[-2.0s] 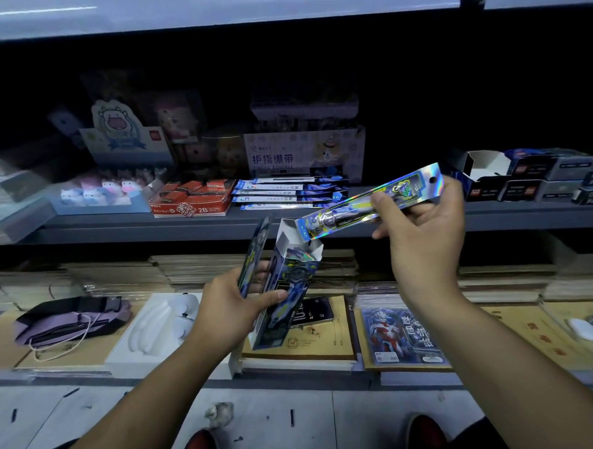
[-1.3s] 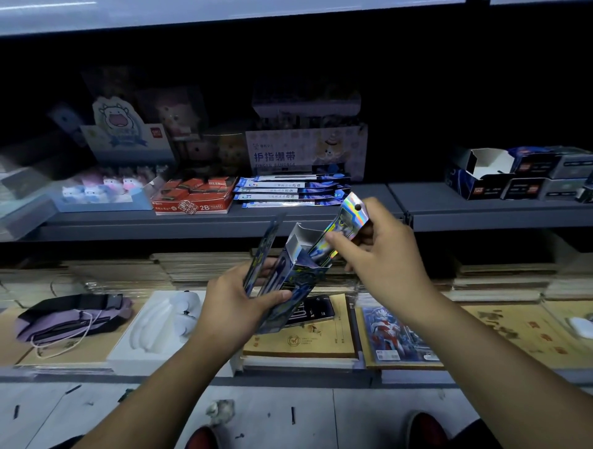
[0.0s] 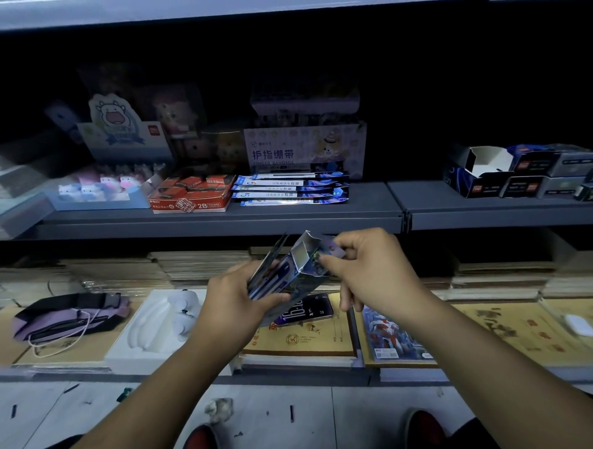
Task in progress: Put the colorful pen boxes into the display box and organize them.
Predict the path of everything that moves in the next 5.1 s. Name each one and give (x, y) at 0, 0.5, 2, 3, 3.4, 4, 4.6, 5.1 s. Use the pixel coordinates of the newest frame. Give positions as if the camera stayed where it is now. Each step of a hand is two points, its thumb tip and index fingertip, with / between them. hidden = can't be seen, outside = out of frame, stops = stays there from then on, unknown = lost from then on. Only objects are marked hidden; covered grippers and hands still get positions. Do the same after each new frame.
holographic pen carton: (293, 281) (299, 276) (299, 278) (294, 292) (314, 330) (313, 330) (295, 296) (296, 288)
holographic pen packet: (269, 266) (286, 262) (293, 260) (270, 257) (289, 273) (302, 263) (363, 207) (340, 230)
holographic pen packet: (265, 263) (280, 258) (285, 257) (265, 256) (281, 273) (278, 270) (260, 261) (262, 258)
left hand: (287, 293)/(281, 264) (290, 298)/(288, 279) (289, 293)/(287, 270) (296, 294)/(288, 266) (308, 334)/(305, 298) (310, 324)/(302, 301) (290, 305)/(284, 278) (290, 300)/(283, 270)
right hand: (325, 256)/(329, 265) (325, 259)/(314, 268) (301, 292)/(306, 271) (303, 265)/(302, 257) (304, 253)/(306, 236) (317, 244)/(325, 230) (383, 192)/(398, 189) (349, 216)/(351, 209)

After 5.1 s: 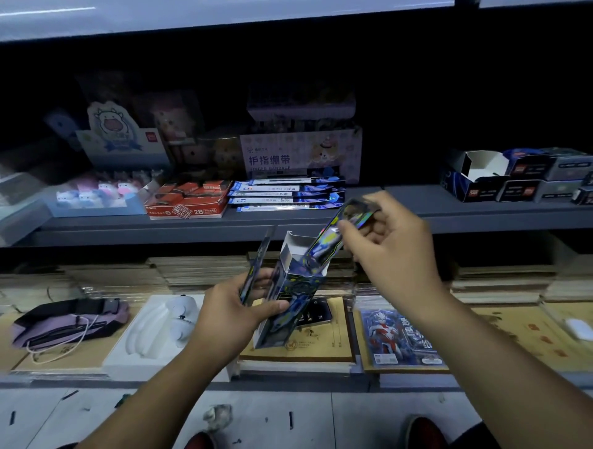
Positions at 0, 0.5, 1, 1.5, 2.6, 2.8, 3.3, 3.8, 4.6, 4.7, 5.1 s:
holographic pen carton: (291, 294) (288, 289) (292, 287) (293, 286) (292, 287) (290, 286) (286, 290) (289, 287) (286, 283) (287, 284) (290, 286)
holographic pen packet: (334, 236) (315, 248) (321, 261) (316, 275) (321, 252) (321, 252) (322, 252) (321, 265) (325, 252) (324, 258) (326, 262)
holographic pen packet: (257, 265) (260, 265) (274, 267) (273, 269) (273, 276) (274, 273) (270, 271) (272, 276) (269, 270) (272, 272) (276, 274)
left hand: (285, 306)/(278, 277) (285, 303)/(281, 273) (288, 306)/(284, 271) (283, 304)/(283, 276) (297, 319)/(288, 298) (297, 319)/(285, 297) (296, 320)/(285, 291) (294, 322)/(286, 291) (295, 315)/(283, 290) (295, 316)/(285, 288) (297, 315)/(288, 281)
right hand: (343, 222)/(344, 215) (322, 249)/(328, 246) (327, 264)/(322, 278) (313, 295)/(297, 287) (310, 253)/(312, 278) (318, 256)/(320, 274) (334, 239)/(332, 251) (319, 272)/(311, 280) (320, 257)/(317, 267) (317, 265)/(310, 273) (318, 272)/(308, 281)

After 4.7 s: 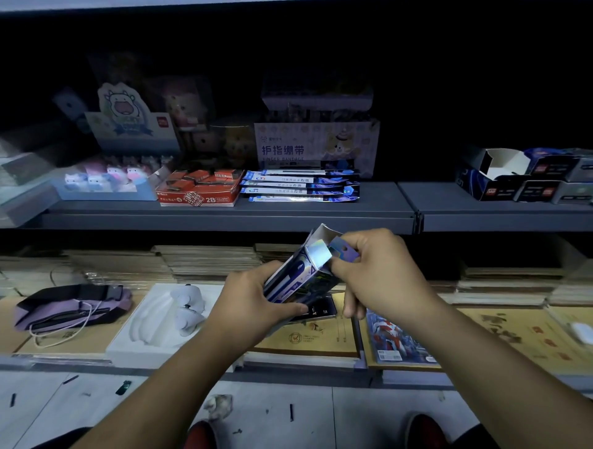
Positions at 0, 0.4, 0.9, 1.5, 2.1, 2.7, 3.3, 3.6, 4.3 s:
holographic pen carton: (301, 276) (304, 278) (308, 283) (303, 278) (301, 277) (320, 308) (291, 305) (294, 301) (294, 299)
holographic pen packet: (286, 263) (290, 266) (300, 265) (292, 262) (288, 263) (300, 291) (356, 209) (374, 213) (359, 221)
left hand: (308, 309)/(299, 280) (311, 308)/(301, 273) (311, 311)/(306, 276) (309, 305)/(302, 267) (309, 312)/(300, 287) (322, 338)/(314, 299) (307, 313)/(290, 244) (310, 319)/(296, 241) (311, 317)/(283, 254)
right hand: (334, 258)/(327, 265) (334, 265)/(324, 273) (336, 304)/(313, 297) (317, 288)/(312, 278) (308, 275)/(318, 272) (310, 284)/(312, 280) (389, 197)/(401, 202) (405, 192)/(412, 192) (380, 201)/(389, 201)

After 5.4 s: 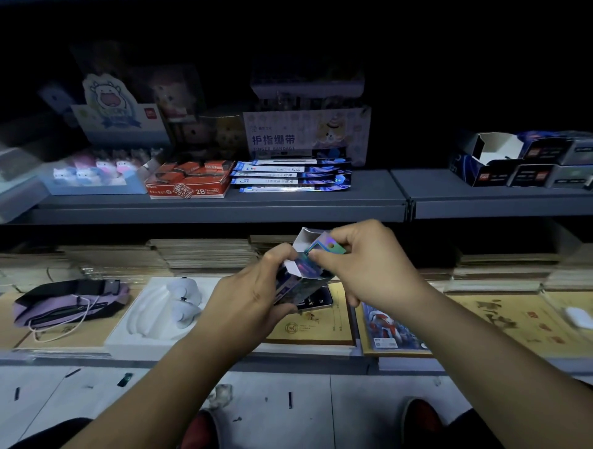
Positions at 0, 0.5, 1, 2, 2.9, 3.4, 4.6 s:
holographic pen carton: (299, 280) (299, 284) (298, 277) (305, 286) (303, 286) (296, 302) (289, 273)
holographic pen packet: (324, 248) (314, 270) (314, 269) (316, 267) (310, 255) hidden hidden
left hand: (295, 314)/(291, 255) (298, 314)/(296, 256) (296, 304)/(293, 250) (303, 320)/(299, 258) (312, 307)/(294, 247) (310, 299)/(260, 222) (297, 302)/(285, 231)
right hand: (316, 248)/(322, 265) (312, 287)/(299, 282) (313, 280)/(302, 273) (318, 263)/(315, 274) (320, 254)/(316, 255) (314, 246)/(316, 229) (315, 265)/(292, 263)

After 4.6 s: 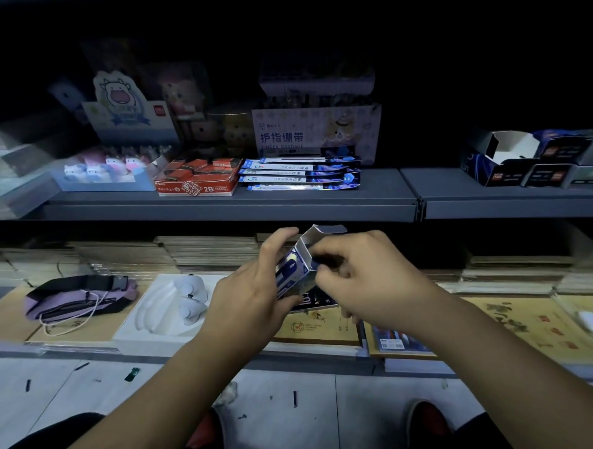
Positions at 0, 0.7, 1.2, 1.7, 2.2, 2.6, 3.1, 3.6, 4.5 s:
holographic pen carton: (296, 271) (299, 271) (299, 264) (295, 298) (303, 306) (307, 311) (307, 315) (309, 318) (336, 247)
left hand: (304, 301)/(294, 229) (298, 299)/(298, 249) (309, 284)/(299, 241) (311, 299)/(266, 215) (307, 297)/(290, 230) (310, 301)/(297, 235) (314, 298)/(291, 221) (315, 301)/(294, 226) (294, 298)/(299, 252)
right hand: (323, 264)/(300, 262) (307, 294)/(292, 270) (306, 271)/(296, 255) (316, 239)/(324, 210) (315, 247)/(313, 232) (330, 222)/(348, 234) (323, 238)/(316, 227) (317, 252)/(310, 229) (379, 205)/(382, 195)

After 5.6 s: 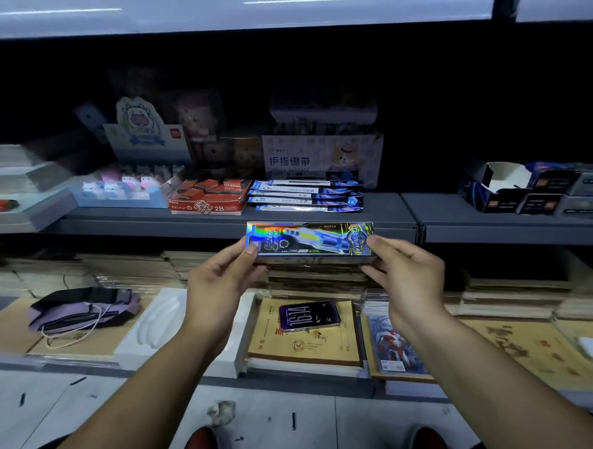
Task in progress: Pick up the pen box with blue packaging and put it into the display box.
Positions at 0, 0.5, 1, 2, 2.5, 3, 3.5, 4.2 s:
holographic pen carton: (309, 241) (327, 207) (479, 158) outside stops
stack of blue pen packets: (305, 196) (305, 196) (305, 196) (305, 196) (305, 196) (305, 196) (305, 196) (332, 189)
left hand: (252, 248)/(255, 236) (281, 192)/(269, 187) (502, 217)/(463, 180) outside/(592, 154) outside/(575, 133) (401, 213)/(393, 173) (335, 206)/(316, 169) (348, 218)/(324, 192)
right hand: (369, 240)/(369, 241) (383, 226)/(371, 222) (526, 181)/(511, 186) outside outside (444, 190)/(440, 144) (355, 204)/(350, 165) (359, 212)/(347, 187)

